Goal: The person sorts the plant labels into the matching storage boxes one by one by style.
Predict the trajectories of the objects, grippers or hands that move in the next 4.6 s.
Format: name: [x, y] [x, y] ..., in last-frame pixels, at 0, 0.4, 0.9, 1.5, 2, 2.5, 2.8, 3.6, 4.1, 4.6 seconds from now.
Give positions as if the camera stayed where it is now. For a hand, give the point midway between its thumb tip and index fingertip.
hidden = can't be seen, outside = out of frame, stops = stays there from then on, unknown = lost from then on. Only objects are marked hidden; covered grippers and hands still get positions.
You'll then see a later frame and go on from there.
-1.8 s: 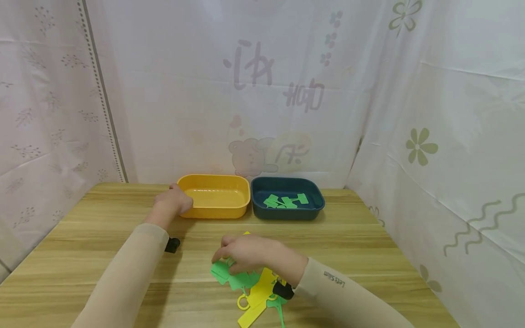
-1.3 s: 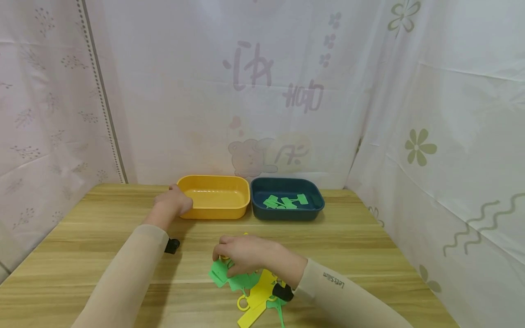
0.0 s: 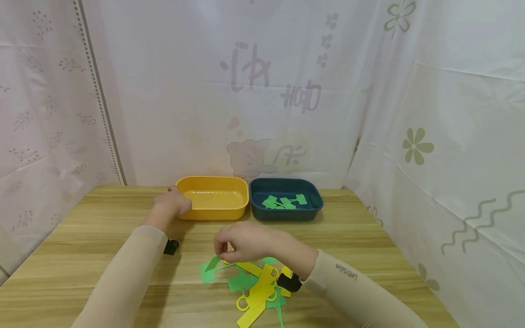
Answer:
green T-shaped plant label: [212, 264] [223, 249] [246, 225] [272, 200] [286, 192] [294, 203] [294, 203] hidden hidden hidden
right hand: [231, 257] [240, 244] [262, 223] [285, 200] [301, 192] [309, 193] [310, 195] [300, 203] [284, 215] [267, 235]

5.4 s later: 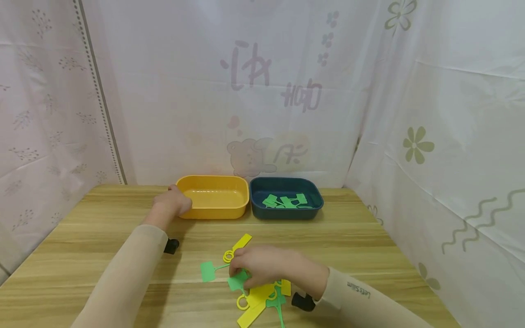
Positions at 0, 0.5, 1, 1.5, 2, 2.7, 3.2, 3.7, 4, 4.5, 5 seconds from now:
green T-shaped plant label: [237, 282] [237, 281] [235, 276] [238, 269] [242, 243] [269, 196] [285, 187] [292, 187] [288, 202] hidden hidden
right hand: [248, 284] [247, 283] [246, 278] [250, 266] [257, 244] [282, 200] [296, 191] [303, 190] [305, 192] [296, 198] [278, 223]

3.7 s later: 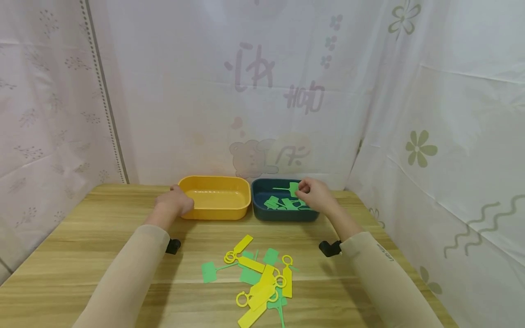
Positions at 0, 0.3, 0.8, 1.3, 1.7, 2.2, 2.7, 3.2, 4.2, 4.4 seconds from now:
green T-shaped plant label: [294, 189] [290, 204] hidden hidden hidden hidden hidden hidden hidden hidden
green T-shaped plant label: [209, 272] [209, 272] [209, 272] [209, 272] [209, 272] [209, 272] [209, 272] [209, 280] [219, 236] [236, 211]
right hand: [305, 192] [307, 193] [298, 200] [280, 224] [263, 243] [244, 262] [238, 267] [238, 273] [249, 239] [262, 218]

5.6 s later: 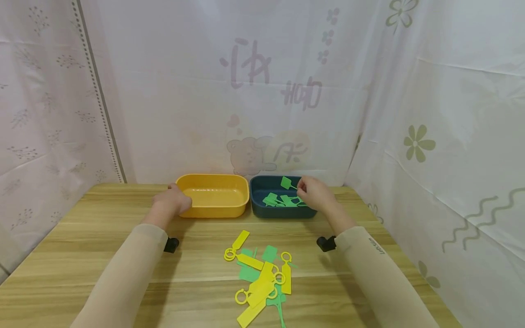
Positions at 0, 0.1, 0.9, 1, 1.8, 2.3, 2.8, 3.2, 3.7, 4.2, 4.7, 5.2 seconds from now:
green T-shaped plant label: [286, 183] [286, 183] [287, 199] [287, 199] hidden hidden hidden hidden hidden hidden hidden hidden
green T-shaped plant label: [270, 253] [270, 253] [270, 253] [270, 253] [270, 253] [269, 255] [267, 247] [264, 238] [261, 234] [261, 234] [265, 226] [262, 205]
right hand: [307, 191] [308, 191] [303, 194] [302, 195] [276, 246] [277, 247] [281, 246] [275, 241] [270, 241] [269, 242] [273, 229] [276, 204]

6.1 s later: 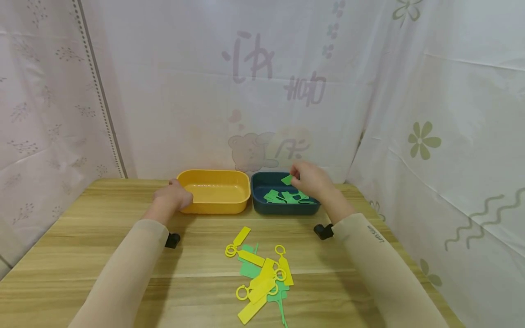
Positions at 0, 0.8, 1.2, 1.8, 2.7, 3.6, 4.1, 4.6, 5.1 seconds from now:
green T-shaped plant label: [249, 269] [249, 269] [249, 269] [252, 252] [246, 251] [245, 255] [247, 257] [242, 239] [258, 200]
yellow ring plant label: [241, 236] [241, 236] [241, 236] [242, 225] stops
yellow ring plant label: [251, 258] [251, 258] [251, 257] [257, 238] hidden [258, 240] stops
right hand: [301, 178] [278, 207] [264, 248] [273, 236] [261, 252] [266, 252] [269, 253] [266, 240] [280, 206]

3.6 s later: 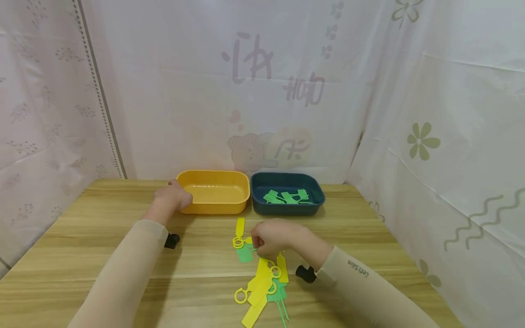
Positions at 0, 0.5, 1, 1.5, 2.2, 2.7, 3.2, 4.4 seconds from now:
green T-shaped plant label: [244, 255] [246, 257] [241, 239] [257, 200] [285, 185] [287, 197] hidden hidden
green T-shaped plant label: [276, 292] [276, 292] [276, 292] [276, 292] [276, 292] [276, 292] [276, 292] [264, 273]
green T-shaped plant label: [281, 288] [281, 288] [281, 288] [281, 288] [281, 288] [281, 288] [281, 288] [269, 268]
yellow ring plant label: [254, 312] [254, 312] [254, 312] [254, 312] [254, 312] [254, 312] [254, 312] [245, 291]
yellow ring plant label: [263, 271] [263, 271] [263, 271] [263, 271] [263, 271] [263, 271] [263, 271] [250, 256]
right hand: [265, 252] [268, 254] [265, 241] [279, 206] [303, 191] [305, 192] [291, 206] [278, 261]

